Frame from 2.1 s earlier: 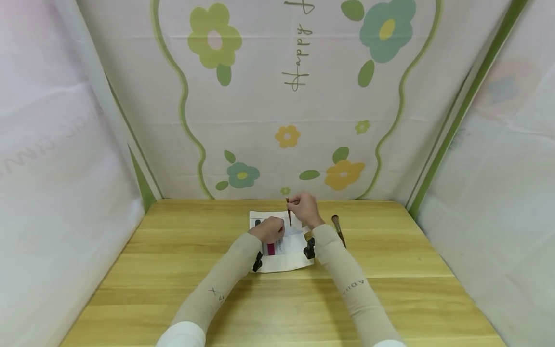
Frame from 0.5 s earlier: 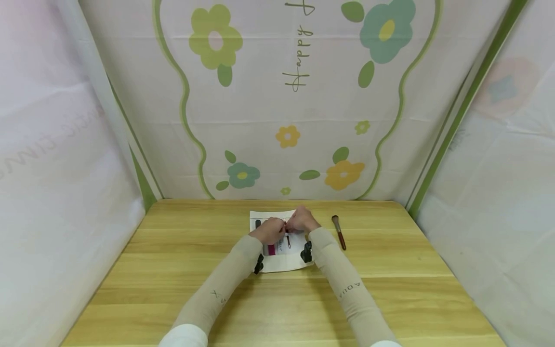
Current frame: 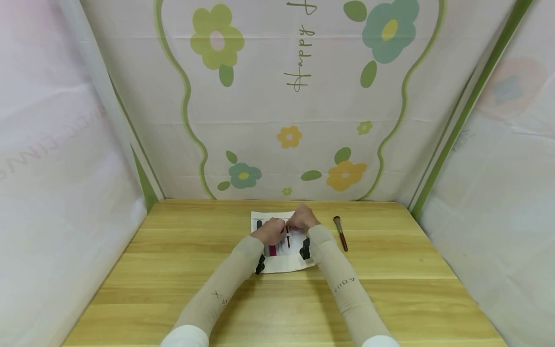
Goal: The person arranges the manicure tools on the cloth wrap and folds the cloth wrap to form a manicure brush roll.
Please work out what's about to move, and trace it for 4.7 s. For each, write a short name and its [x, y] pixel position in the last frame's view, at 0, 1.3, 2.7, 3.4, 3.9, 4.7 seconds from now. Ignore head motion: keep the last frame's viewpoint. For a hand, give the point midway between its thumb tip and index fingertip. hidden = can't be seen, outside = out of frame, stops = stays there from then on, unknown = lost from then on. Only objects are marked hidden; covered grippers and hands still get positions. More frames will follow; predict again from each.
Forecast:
large fluffy brush with red handle: [341, 233] [341, 233] [341, 233] [325, 220] [306, 213] [292, 212]
right hand: [288, 227] [336, 222] [343, 233] [327, 219] [306, 212] [291, 208]

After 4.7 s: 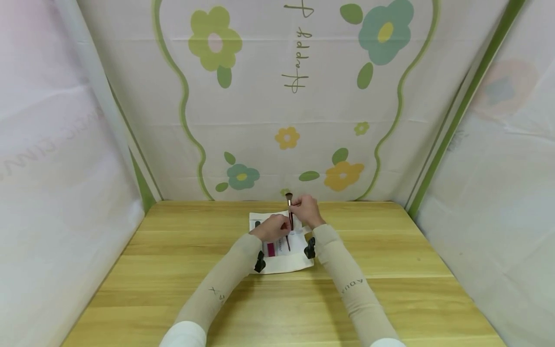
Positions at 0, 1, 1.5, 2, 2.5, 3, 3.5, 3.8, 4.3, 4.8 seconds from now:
large fluffy brush with red handle: [290, 212] [291, 227] [291, 230] [292, 231] [294, 237] stops
left hand: [290, 232] [290, 233] [290, 235] [290, 234] [289, 236] [279, 229] [248, 218] [243, 219] [244, 218] [251, 213]
right hand: [289, 208] [296, 224] [295, 223] [294, 224] [296, 228] [299, 229] [317, 245] [319, 254] [312, 265] [310, 269]

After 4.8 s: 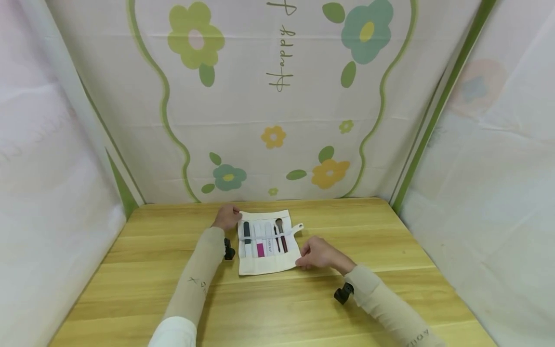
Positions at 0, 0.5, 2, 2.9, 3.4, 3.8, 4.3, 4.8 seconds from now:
white cloth tool wrap: [268, 242] [266, 242] [272, 248] [274, 257] [273, 256] [274, 256] [273, 253] [272, 248]
large fluffy brush with red handle: [282, 235] [280, 235] [273, 230] [271, 240] stops
left hand: [239, 214] [238, 210] [230, 274] [231, 288] [232, 279] [236, 287] [238, 278] [235, 261]
right hand: [299, 268] [297, 263] [307, 221] [307, 228] [316, 258] [309, 276] [309, 268] [310, 253]

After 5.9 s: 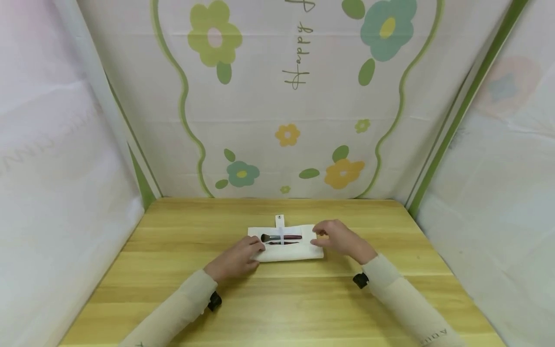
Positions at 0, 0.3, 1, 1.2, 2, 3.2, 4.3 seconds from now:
left hand: [260, 260] [261, 259] [254, 243] [252, 237] [270, 234] stops
right hand: [314, 244] [312, 260] [312, 238] [312, 233] [313, 230] [279, 219] [280, 230]

